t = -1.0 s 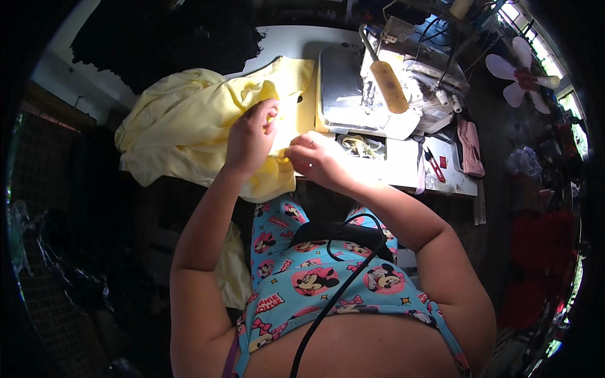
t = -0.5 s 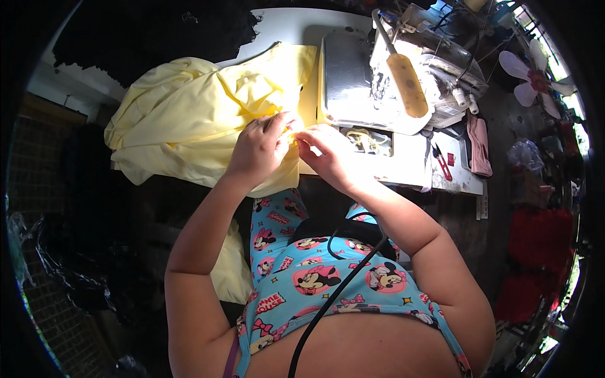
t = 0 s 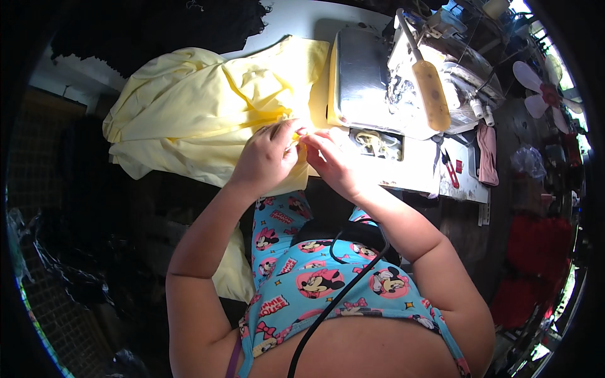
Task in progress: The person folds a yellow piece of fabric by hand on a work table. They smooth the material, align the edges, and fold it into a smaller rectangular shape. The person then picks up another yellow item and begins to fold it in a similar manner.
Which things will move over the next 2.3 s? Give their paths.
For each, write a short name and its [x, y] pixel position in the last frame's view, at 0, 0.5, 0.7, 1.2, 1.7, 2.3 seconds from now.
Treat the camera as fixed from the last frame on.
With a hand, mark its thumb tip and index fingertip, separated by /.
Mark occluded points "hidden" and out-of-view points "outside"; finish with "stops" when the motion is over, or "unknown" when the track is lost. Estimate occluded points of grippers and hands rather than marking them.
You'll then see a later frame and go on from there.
pale yellow garment: [216, 115] [219, 111] [219, 111] [220, 112] [219, 112] [229, 110]
left hand: [295, 147]/[300, 121] [298, 162]/[299, 153] [297, 162]/[298, 154] [291, 162]/[296, 152] [286, 148]/[290, 140] [273, 165]/[275, 149]
right hand: [310, 153]/[303, 137] [317, 159]/[315, 144] [315, 163]/[319, 152] [312, 163]/[307, 150] [312, 155]/[308, 143] [329, 149]/[327, 143]

